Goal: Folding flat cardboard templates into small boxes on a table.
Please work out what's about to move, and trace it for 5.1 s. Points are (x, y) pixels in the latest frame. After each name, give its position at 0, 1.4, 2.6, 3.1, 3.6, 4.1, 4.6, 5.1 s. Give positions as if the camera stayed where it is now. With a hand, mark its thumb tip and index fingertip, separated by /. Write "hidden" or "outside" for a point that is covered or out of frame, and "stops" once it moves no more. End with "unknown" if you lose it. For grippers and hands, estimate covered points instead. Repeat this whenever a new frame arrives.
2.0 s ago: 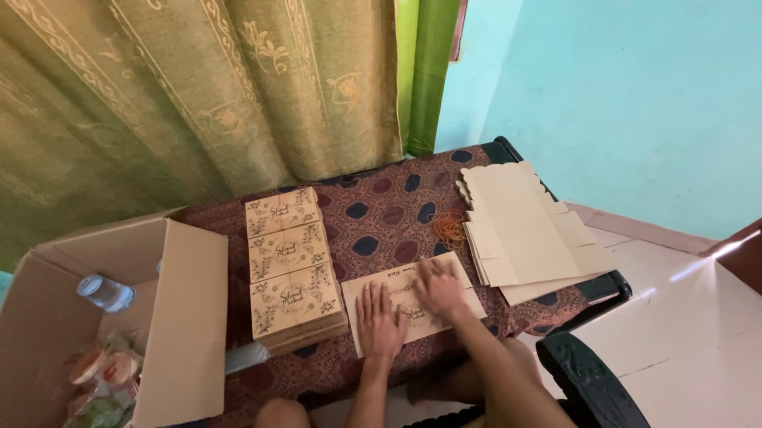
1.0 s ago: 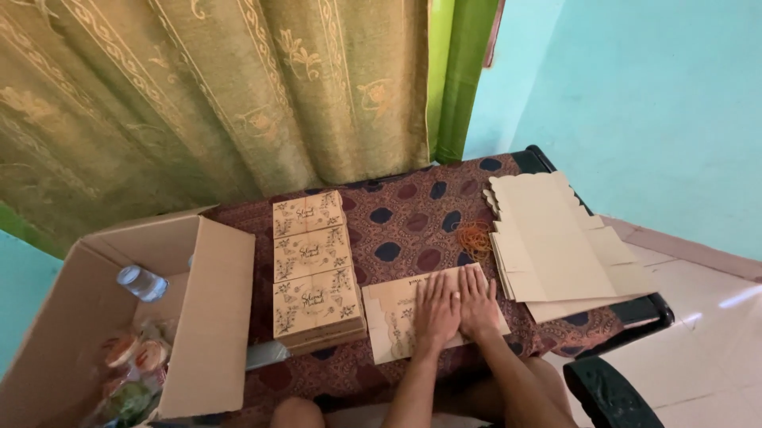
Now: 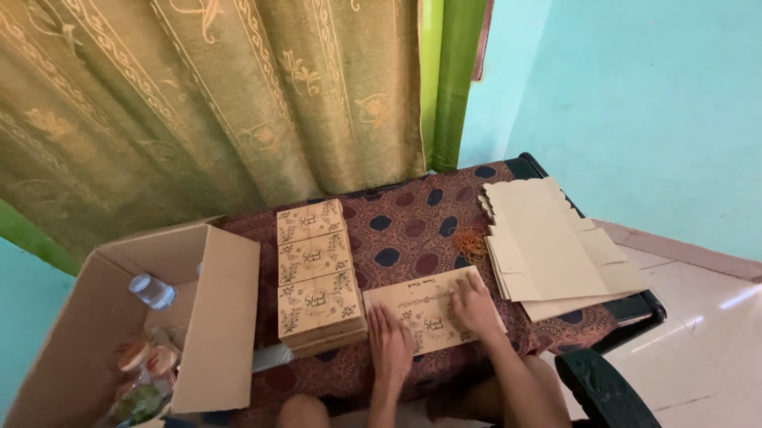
brown cardboard box template: (433, 313) (424, 295) (423, 291) stops
left hand: (404, 322)/(381, 305) (405, 373)/(391, 359) (405, 360)/(395, 342) (429, 391)/(418, 351) (423, 371)/(415, 346) (413, 357)/(407, 327) (416, 375)/(411, 345) (428, 403)/(418, 374)
right hand: (452, 290)/(456, 281) (445, 320)/(448, 314) (415, 350)/(404, 336) (424, 335)/(422, 312) (411, 340)/(403, 323) stops

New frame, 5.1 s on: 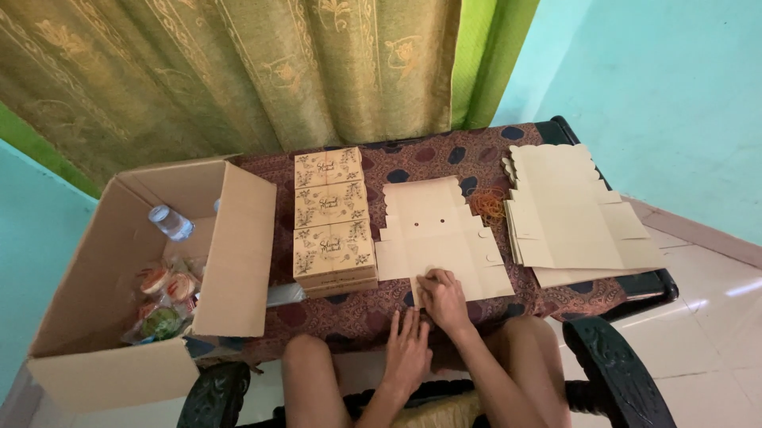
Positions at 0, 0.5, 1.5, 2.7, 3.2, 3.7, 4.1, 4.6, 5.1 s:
left hand: (431, 350)/(425, 324) (408, 307)/(394, 288) (414, 303)/(409, 274) (415, 298)/(410, 272) (416, 282)/(407, 261) (407, 262)/(403, 240) (411, 275)/(407, 256) (417, 290)/(410, 269) (412, 277)/(396, 256)
right hand: (421, 289)/(417, 277) (419, 291)/(412, 271) (418, 290)/(436, 253) (418, 291)/(415, 263) (423, 293)/(413, 266) (421, 291)/(415, 267) (422, 292)/(415, 267) (410, 259)/(414, 257) (413, 250)/(407, 235)

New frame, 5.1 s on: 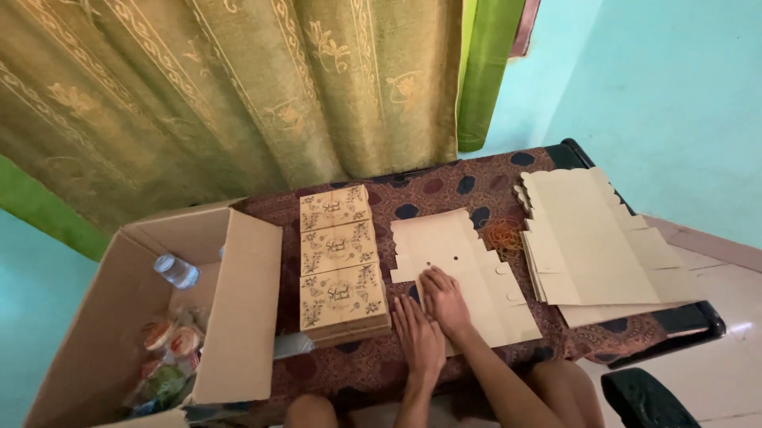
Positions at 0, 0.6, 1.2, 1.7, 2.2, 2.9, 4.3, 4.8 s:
left hand: (427, 320)/(409, 298) (426, 299)/(414, 278) (427, 294)/(416, 277) (426, 295)/(411, 264) (414, 274)/(412, 257) (441, 304)/(433, 284) (495, 347)/(502, 335) (484, 333)/(476, 308)
right hand: (427, 290)/(420, 274) (427, 292)/(423, 272) (426, 294)/(422, 276) (430, 292)/(423, 274) (430, 291)/(424, 274) (441, 287)/(427, 272) (521, 328)/(508, 326) (498, 334)/(493, 327)

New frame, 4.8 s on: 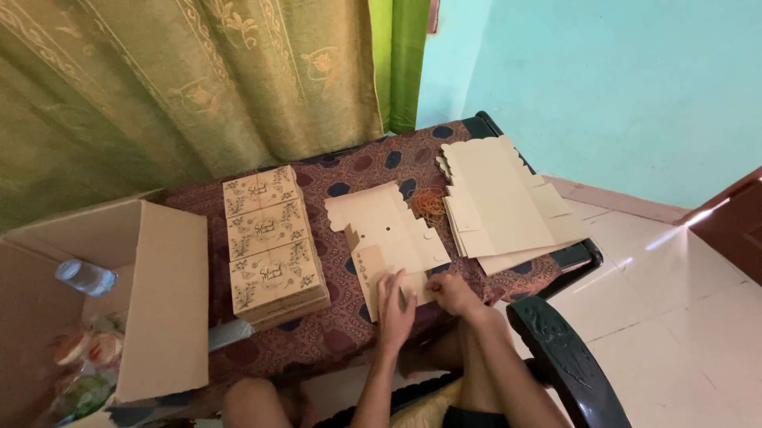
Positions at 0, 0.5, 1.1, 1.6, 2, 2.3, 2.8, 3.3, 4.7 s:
left hand: (412, 291)/(403, 270) (413, 296)/(413, 284) (419, 289)/(413, 281) (420, 292)/(411, 287) (419, 288)/(418, 267) (421, 289)/(418, 270) (422, 292)/(404, 256) (423, 290)/(410, 265) (421, 293)/(412, 267)
right hand: (429, 293)/(425, 288) (429, 295)/(419, 276) (433, 304)/(433, 297) (439, 279)/(441, 274) (443, 259)/(448, 255) (431, 261)/(418, 257) (420, 267)/(412, 266) (414, 262)/(407, 244) (428, 279)/(418, 266)

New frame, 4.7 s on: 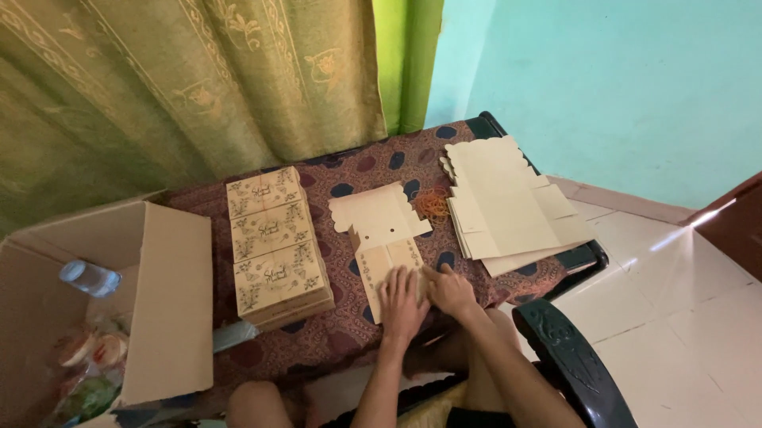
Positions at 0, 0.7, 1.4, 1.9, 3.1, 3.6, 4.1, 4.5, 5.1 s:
left hand: (425, 297)/(415, 271) (425, 294)/(415, 274) (399, 247)/(377, 226) (406, 248)/(406, 229) (407, 256)/(403, 234) stops
right hand: (431, 282)/(421, 269) (415, 258)/(409, 244) (417, 243)/(431, 231) (424, 230)/(423, 227) (406, 241)/(402, 225) (403, 238)/(400, 219) (415, 256)/(413, 246) (409, 257)/(403, 229) (404, 237)/(400, 220)

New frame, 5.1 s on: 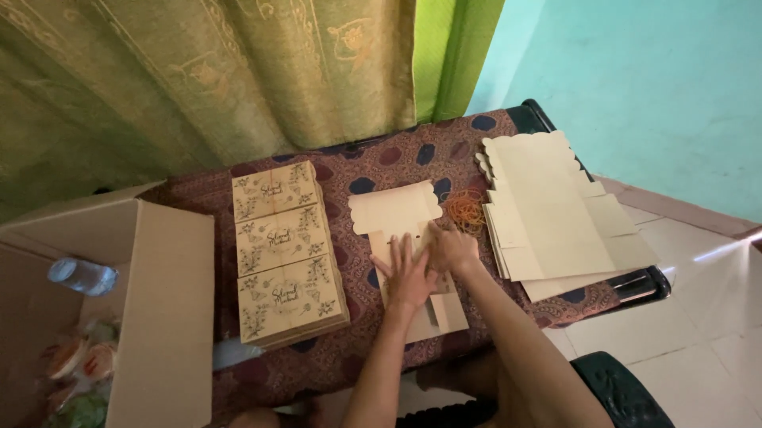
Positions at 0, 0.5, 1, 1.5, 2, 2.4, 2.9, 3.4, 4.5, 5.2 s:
brown cardboard box template: (407, 257) (409, 259) (407, 259) (462, 264) (581, 313) (435, 252) (413, 256) stops
left hand: (433, 271)/(430, 247) (386, 296)/(372, 279) (398, 320)/(382, 296) (407, 320)/(405, 299) (394, 328)/(367, 286) (395, 314)/(368, 293) (395, 325)/(366, 309) (396, 338)/(376, 328) (391, 344)/(373, 331) (397, 350)/(397, 331)
right hand: (431, 248)/(426, 226) (464, 287)/(459, 285) (444, 306)/(453, 306) (527, 280)/(523, 258) (545, 219)/(540, 252) (385, 191)/(377, 183) (442, 258)/(452, 245) (460, 313)/(472, 295) (465, 318)/(466, 292) (406, 341)/(401, 331)

